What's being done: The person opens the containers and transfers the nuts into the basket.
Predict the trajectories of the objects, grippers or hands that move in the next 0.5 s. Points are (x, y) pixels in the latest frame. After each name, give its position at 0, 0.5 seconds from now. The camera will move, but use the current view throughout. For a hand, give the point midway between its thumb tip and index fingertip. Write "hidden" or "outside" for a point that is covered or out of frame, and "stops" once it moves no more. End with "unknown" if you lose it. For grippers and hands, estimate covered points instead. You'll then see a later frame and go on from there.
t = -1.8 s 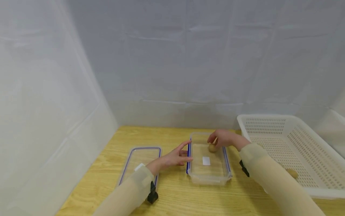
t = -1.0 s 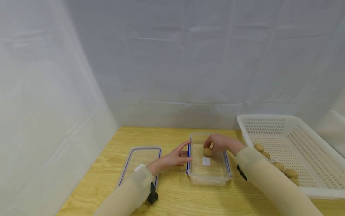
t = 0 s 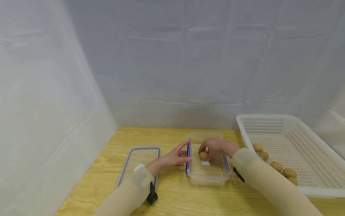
light brown walnut: (204, 155) (205, 148)

